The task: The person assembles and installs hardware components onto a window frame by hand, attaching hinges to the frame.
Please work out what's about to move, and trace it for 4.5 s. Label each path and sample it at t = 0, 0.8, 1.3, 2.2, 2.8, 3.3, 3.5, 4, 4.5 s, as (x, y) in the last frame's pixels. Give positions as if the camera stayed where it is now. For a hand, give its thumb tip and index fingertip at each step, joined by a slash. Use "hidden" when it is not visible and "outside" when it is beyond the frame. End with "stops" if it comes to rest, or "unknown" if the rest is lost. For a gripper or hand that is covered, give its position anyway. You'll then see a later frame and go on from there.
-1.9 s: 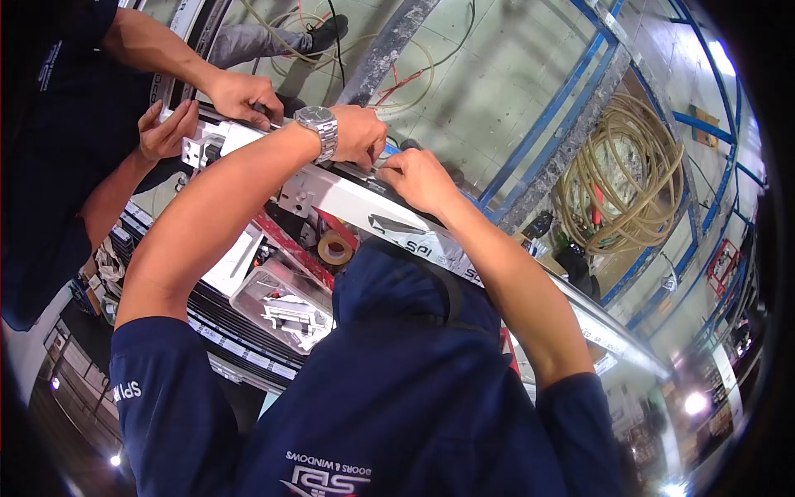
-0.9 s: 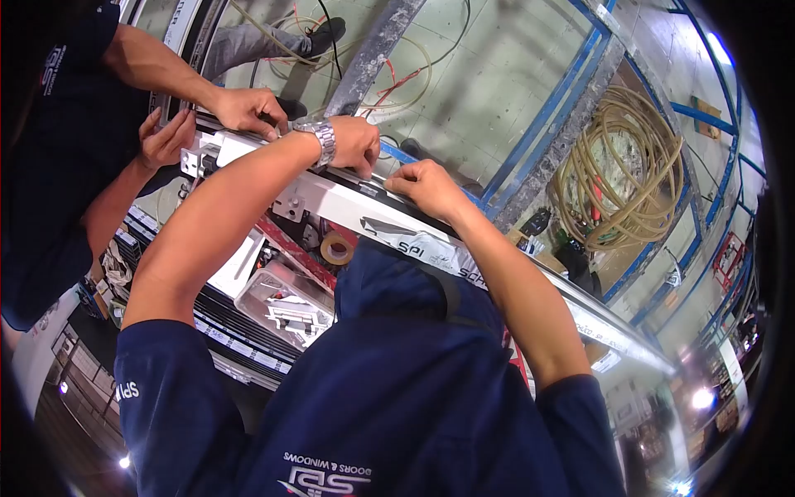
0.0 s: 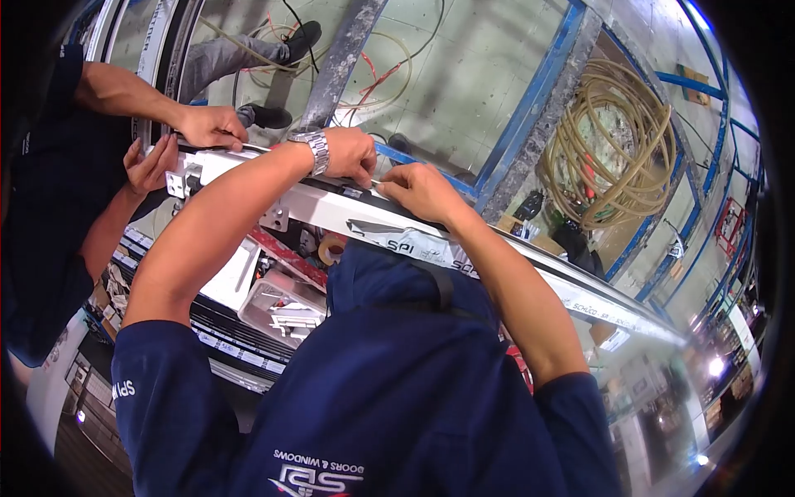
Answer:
thin black rubber seal strip: (375, 185) (381, 188) (388, 192) (406, 195) (419, 199) (417, 198) (416, 199) (422, 203) (425, 204)
left hand: (366, 187)/(363, 180) (370, 188)/(368, 178) (381, 187)/(377, 179) (395, 197)/(395, 189) (410, 193)/(402, 189) (407, 193)/(407, 186) (406, 193)/(407, 188) (413, 199)/(415, 192) (419, 201)/(414, 194)
right hand: (379, 189)/(384, 185) (387, 194)/(390, 188) (395, 194)/(402, 192) (414, 206)/(419, 204) (426, 204)/(435, 204) (427, 205)/(432, 203) (425, 203)/(428, 201) (436, 207)/(433, 201) (434, 208)/(439, 205)

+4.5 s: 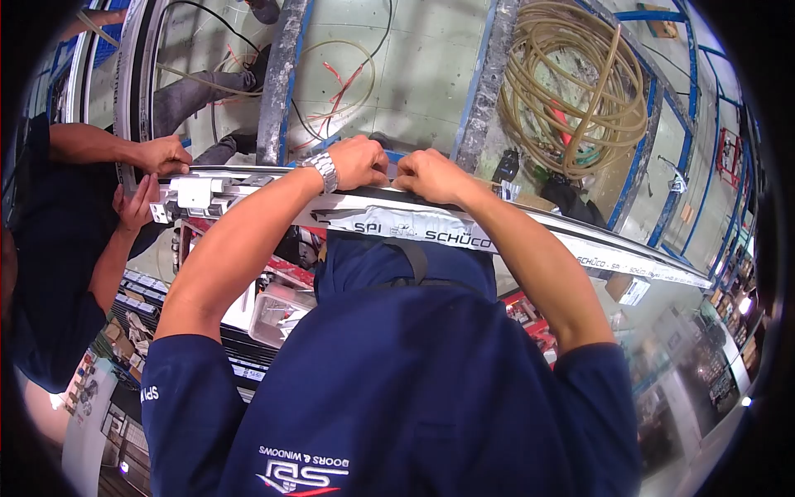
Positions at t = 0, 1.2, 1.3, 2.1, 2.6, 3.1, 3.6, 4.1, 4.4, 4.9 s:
thin black rubber seal strip: (390, 184) (413, 184) (415, 184) (423, 189) (436, 189) (454, 190) (444, 191) (439, 190) (443, 187) (445, 189)
left hand: (382, 182)/(377, 176) (407, 184)/(403, 178) (407, 184)/(403, 177) (419, 188)/(413, 181) (431, 190)/(425, 184) (439, 190)/(432, 184) (440, 189)/(432, 184) (432, 190)/(429, 185) stops
right hand: (398, 185)/(405, 182) (422, 187)/(430, 186) (424, 187)/(429, 184) (431, 190)/(435, 188) (447, 190)/(445, 186) (466, 192)/(470, 181) (454, 195)/(465, 189) (446, 192)/(462, 191) (456, 184)/(464, 189) (459, 193)/(457, 189)

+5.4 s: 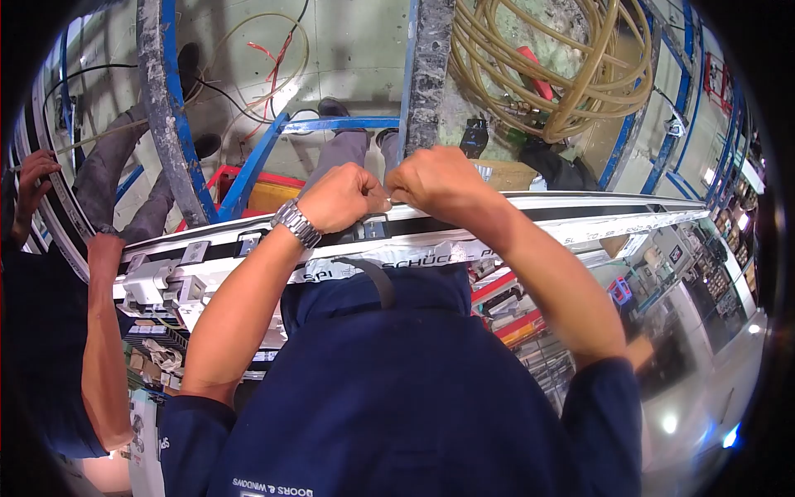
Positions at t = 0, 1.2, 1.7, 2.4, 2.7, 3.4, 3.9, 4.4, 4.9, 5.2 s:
thin black rubber seal strip: (389, 201) (383, 203) (328, 206) (301, 220) (303, 211) (309, 212) (314, 214) (299, 212) (299, 212) (308, 212)
left hand: (385, 207)/(374, 209) (365, 207)/(349, 201) (246, 286)/(236, 262) (277, 219)/(272, 210) (296, 219)/(291, 202) (294, 215)/(292, 203) (292, 215)/(289, 205) (285, 213)/(282, 209) (283, 215)/(279, 208) (289, 216)/(290, 208)
right hand: (395, 192)/(406, 189) (399, 206)/(399, 196) (359, 212)/(364, 201) (314, 216)/(321, 205) (311, 217)/(321, 206) (316, 215)/(325, 202) (325, 216)/(331, 205) (305, 218)/(317, 209) (305, 213)/(314, 204) (322, 216)/(330, 207)

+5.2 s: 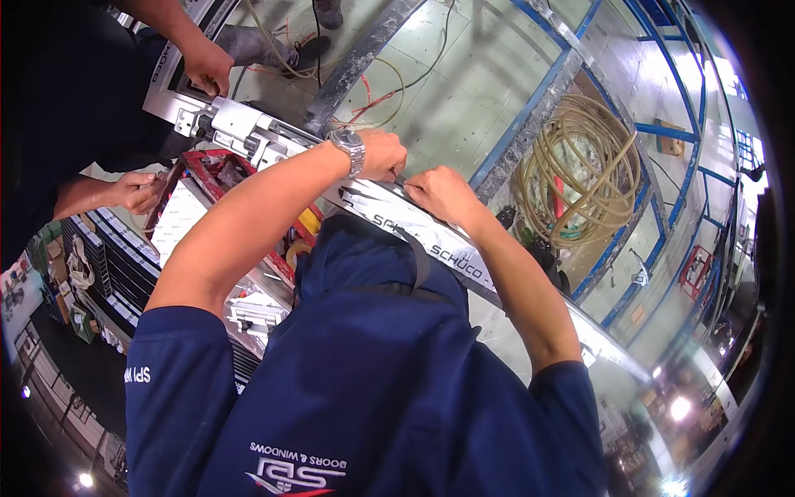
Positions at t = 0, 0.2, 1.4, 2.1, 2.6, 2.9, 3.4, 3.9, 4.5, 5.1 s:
thin black rubber seal strip: (400, 183) (402, 184) (403, 185) (378, 171) (394, 177) (412, 186) (395, 179) (365, 167) (343, 157) (333, 151)
left hand: (387, 175)/(388, 173) (394, 179)/(390, 175) (380, 171)/(386, 171) (370, 164)/(360, 160) (381, 175)/(381, 171) (409, 189)/(405, 183) (359, 160)/(361, 156) (329, 205)/(335, 177) (333, 219)/(330, 178) (338, 220)/(331, 179)
right hand: (411, 190)/(413, 192) (411, 189)/(415, 194) (428, 200)/(426, 201) (383, 180)/(387, 178) (411, 189)/(414, 188) (421, 196)/(425, 196) (430, 199)/(426, 195) (383, 177)/(381, 177) (353, 158)/(357, 162) (341, 154)/(354, 163)

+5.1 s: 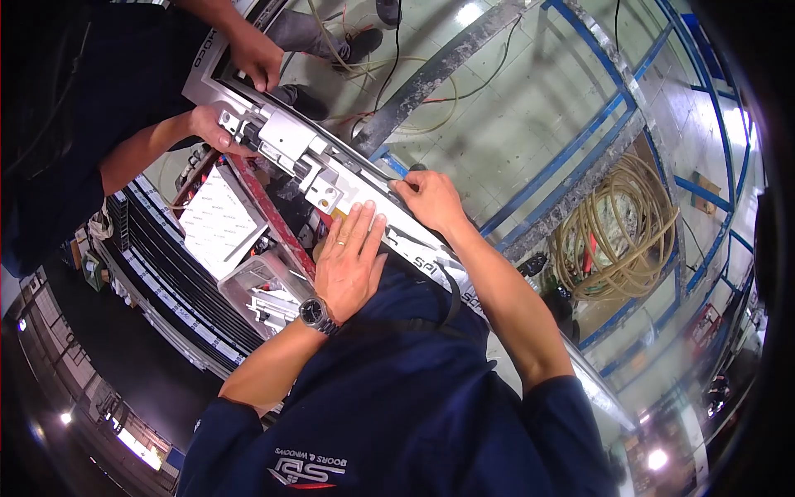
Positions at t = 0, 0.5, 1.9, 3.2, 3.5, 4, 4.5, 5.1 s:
thin black rubber seal strip: (384, 178) (375, 171) (355, 155) (345, 137) (344, 138) (349, 143) (345, 141) (346, 137)
right hand: (392, 184)/(403, 193) (381, 175)/(392, 181) (356, 160)/(375, 169) (342, 145)/(349, 140) (340, 142)/(348, 140) (356, 149)/(356, 142) stops

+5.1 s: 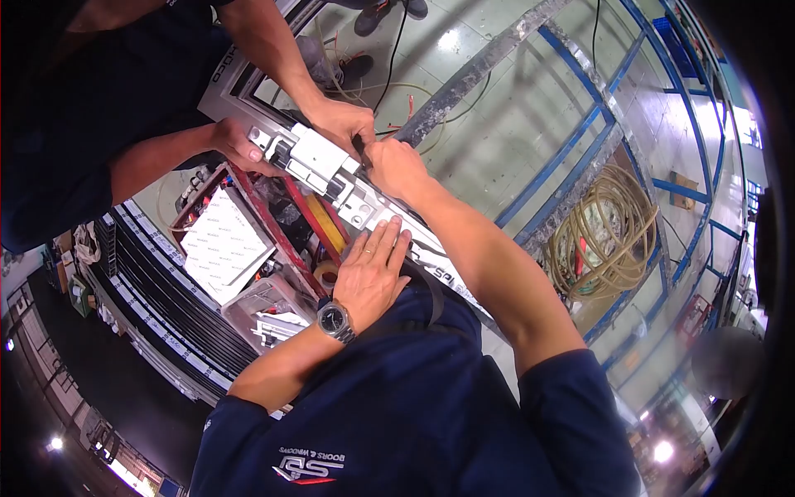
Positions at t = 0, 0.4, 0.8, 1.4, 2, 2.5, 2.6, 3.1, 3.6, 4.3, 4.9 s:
thin black rubber seal strip: (365, 159) (369, 163) (369, 160) (372, 169) (380, 180) (381, 180) (393, 191) (401, 199) (401, 196) (395, 192) (406, 201)
right hand: (372, 169)/(373, 163) (375, 171)/(376, 167) (376, 172)/(375, 167) (380, 171)/(376, 170) (396, 193)/(388, 187) (408, 200)/(386, 187) (424, 214)/(405, 201) (420, 212)/(420, 214) (414, 202)/(410, 202) (401, 196)/(413, 206) (415, 208)/(418, 213)

